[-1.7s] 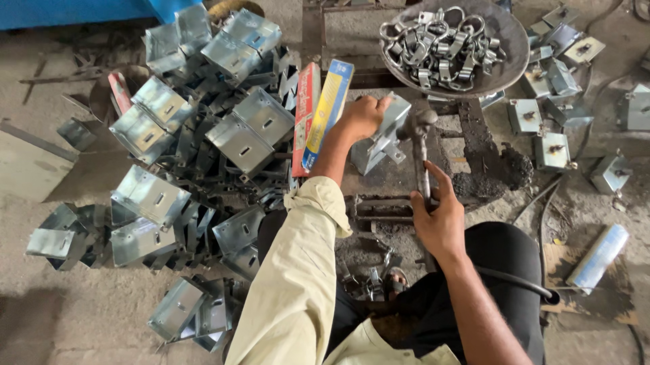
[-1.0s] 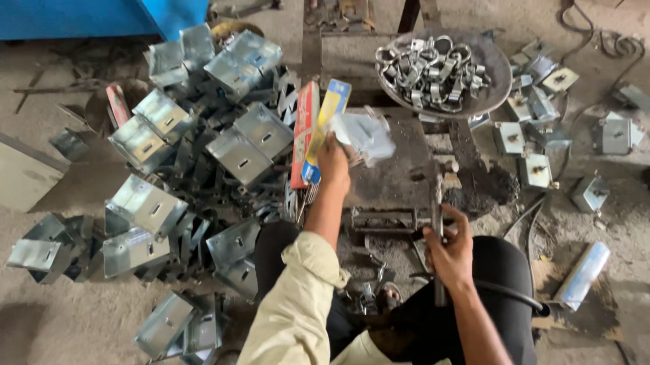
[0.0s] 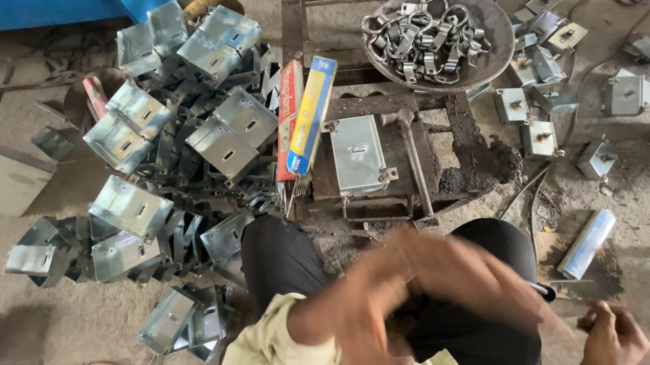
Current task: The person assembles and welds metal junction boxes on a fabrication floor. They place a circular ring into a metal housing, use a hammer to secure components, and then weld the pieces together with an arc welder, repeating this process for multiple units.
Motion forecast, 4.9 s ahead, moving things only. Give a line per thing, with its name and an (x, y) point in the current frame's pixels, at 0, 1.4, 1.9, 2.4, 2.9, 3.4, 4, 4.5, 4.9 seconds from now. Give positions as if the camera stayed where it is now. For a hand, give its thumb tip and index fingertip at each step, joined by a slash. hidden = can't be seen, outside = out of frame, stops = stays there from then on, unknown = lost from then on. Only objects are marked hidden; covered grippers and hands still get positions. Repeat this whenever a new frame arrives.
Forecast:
galvanized metal box with ring latch: (357, 154) (356, 154) (354, 156) (353, 156) (350, 156) (348, 156) (344, 152) (352, 153) (352, 156)
welding electrode holder with rod and cable: (548, 294) (515, 223) (446, 230) (430, 230) (424, 229) (421, 227) (422, 220) (421, 222) (424, 225)
left hand: (452, 303)/(453, 257) (350, 143)/(350, 140) (349, 150)/(349, 146) (346, 149)/(349, 147) (344, 148)/(347, 147) (341, 148)/(344, 146) (334, 148)/(338, 143) (341, 150)/(344, 144) (342, 150)/(345, 144)
right hand: (602, 301)/(586, 303) (539, 230)/(524, 207) (414, 248)/(463, 222) (400, 251)/(443, 223) (396, 250)/(438, 222) (394, 248)/(433, 220) (394, 240)/(434, 215) (396, 245)/(431, 219) (397, 246)/(433, 220)

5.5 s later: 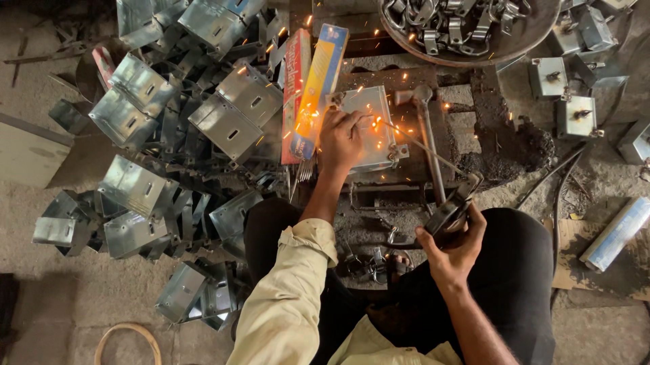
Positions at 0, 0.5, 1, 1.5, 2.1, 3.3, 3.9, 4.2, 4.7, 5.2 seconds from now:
galvanized metal box with ring latch: (366, 128) (366, 129) (371, 126) (368, 129) (366, 127) (365, 125) (366, 128) (367, 127) (370, 130) (374, 116)
welding electrode holder with rod and cable: (451, 211) (447, 210) (443, 212) (440, 216) (431, 216) (426, 212) (425, 214) (493, 212) (576, 303) (580, 283)
left hand: (357, 123)/(364, 115) (360, 121)/(362, 113) (359, 121)/(362, 115) (362, 120)/(363, 115) (354, 124)/(358, 110) (362, 115)/(364, 112) (358, 120)/(362, 112) (360, 118)/(361, 110) (365, 121)/(361, 111) (377, 141)/(344, 125)
right hand: (419, 228)/(466, 201) (414, 229)/(460, 199) (413, 234)/(463, 204) (410, 234)/(461, 202) (406, 233)/(454, 204) (402, 227)/(451, 197) (401, 228)/(448, 199) (477, 226)/(500, 202) (593, 294)/(556, 289) (612, 244)/(602, 255)

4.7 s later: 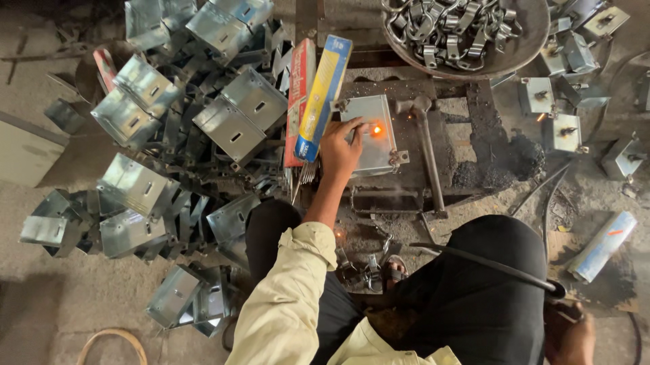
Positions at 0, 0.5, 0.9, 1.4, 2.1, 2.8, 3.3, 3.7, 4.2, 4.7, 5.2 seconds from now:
galvanized metal box with ring latch: (369, 135) (373, 121) (379, 116) (377, 112) (399, 175) (390, 173) (392, 177) (397, 183) (401, 185) (406, 182) (398, 187)
steel hammer: (428, 150) (428, 150) (428, 150) (428, 150) (428, 150) (438, 125) (452, 165) (469, 209) (423, 230) (426, 224) (431, 223)
welding electrode holder with rod and cable: (562, 307) (569, 288) (570, 282) (577, 296) stops
left hand: (364, 126)/(360, 116) (376, 146)/(344, 129) (414, 158)/(349, 140) (399, 155)/(345, 130) (362, 204)/(406, 201) (357, 205)/(410, 209) (357, 216)/(412, 211) (365, 216)/(417, 226) (370, 218)/(421, 228) (374, 220)/(419, 226) (366, 222)/(419, 231)
right hand: (578, 298)/(544, 293) (596, 249)/(587, 260) (590, 269)/(582, 285) (544, 252)/(537, 267) (409, 238)/(413, 214) (442, 159)/(460, 144) (462, 189)/(455, 196) (455, 236)/(459, 218) (415, 223)/(426, 189) (421, 222)/(433, 189) (426, 214)/(435, 181)

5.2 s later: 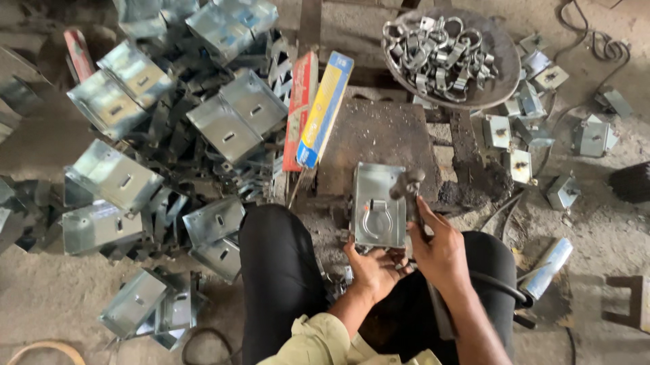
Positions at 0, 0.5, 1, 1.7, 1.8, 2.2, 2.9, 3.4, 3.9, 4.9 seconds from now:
galvanized metal box with ring latch: (380, 206) (378, 208) (377, 206) (384, 167) (378, 167) (370, 160) stops
steel hammer: (421, 233) (420, 244) (445, 195) (425, 180) stops
welding electrode holder with rod and cable: (524, 308) (524, 308) (524, 308) (524, 308) (524, 308) (542, 304) (466, 201) (497, 221) (476, 218) (481, 220)
left hand: (348, 236)/(397, 248) (350, 237)/(397, 248) (347, 236)/(396, 245) (356, 204)/(344, 140) (342, 197)/(341, 139) (335, 185)/(329, 133) (386, 288)/(385, 279) (370, 288)/(359, 271) (368, 285)/(360, 270) (365, 282)/(361, 266)
right hand: (411, 228)/(419, 200) (405, 229)/(415, 202) (439, 181)/(439, 166) (552, 309)/(546, 325) (537, 331)/(533, 346) (545, 300)/(516, 280) (410, 218)/(456, 195) (426, 238)/(476, 219) (413, 236)/(454, 214) (414, 241)/(453, 213)

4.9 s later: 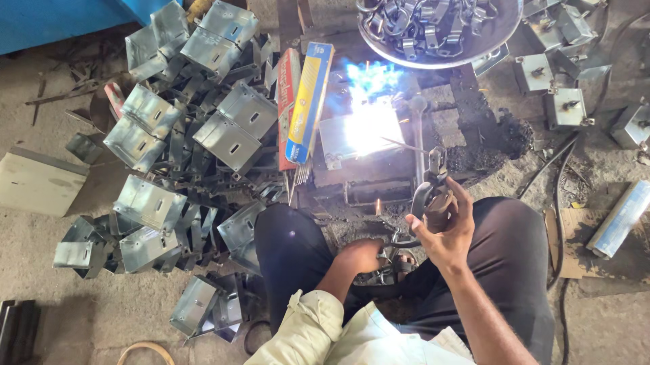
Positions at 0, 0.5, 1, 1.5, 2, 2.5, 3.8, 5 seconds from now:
welding electrode holder with rod and cable: (431, 191) (431, 186) (448, 194) (327, 234) (315, 223) (301, 221) (298, 221) (573, 277)
left hand: (386, 263)/(381, 247) (382, 260)/(378, 247) (377, 248)/(375, 243) (380, 258)/(386, 249) (372, 258)/(380, 246) (373, 256)/(377, 241) (385, 256)/(382, 240) (318, 178)/(293, 121)
right hand: (409, 217)/(449, 180) (408, 212)/(447, 177) (443, 211)/(476, 176) (350, 265)/(330, 241) (349, 257)/(325, 230) (345, 257)/(313, 226) (339, 257)/(309, 228) (598, 279)/(569, 277)

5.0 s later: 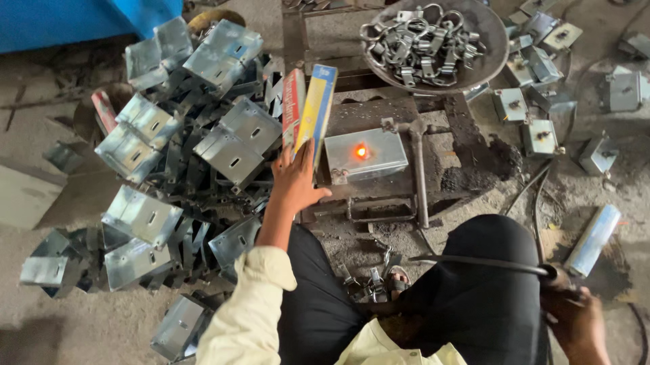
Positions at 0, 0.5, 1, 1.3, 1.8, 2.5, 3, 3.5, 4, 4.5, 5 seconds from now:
galvanized metal box with ring latch: (366, 154) (373, 160) (459, 107) outside hidden hidden hidden hidden hidden hidden hidden
empty slotted galvanized metal box: (234, 240) (234, 240) (234, 240) (234, 240) (234, 240) (234, 240) (235, 244) (207, 222) (396, 197) (403, 196) (400, 202)
left hand: (328, 190)/(308, 136) (350, 192)/(322, 145) (412, 125)/(419, 123) (453, 98)/(465, 68) (208, 309)/(202, 310) (258, 276)/(258, 275) (236, 258)/(230, 253) (196, 242)/(187, 234) (366, 209)/(380, 205) (388, 138)/(393, 132) (399, 97)/(376, 80)
right hand: (581, 286)/(556, 285) (546, 241)/(542, 236) (443, 246)/(431, 248) (451, 245)/(438, 247) (394, 243)/(387, 239) (344, 320)/(329, 279) (339, 323)/(327, 283) (405, 204)/(404, 188) (458, 190)/(459, 180) (414, 222)/(418, 207) (429, 211)/(426, 204)

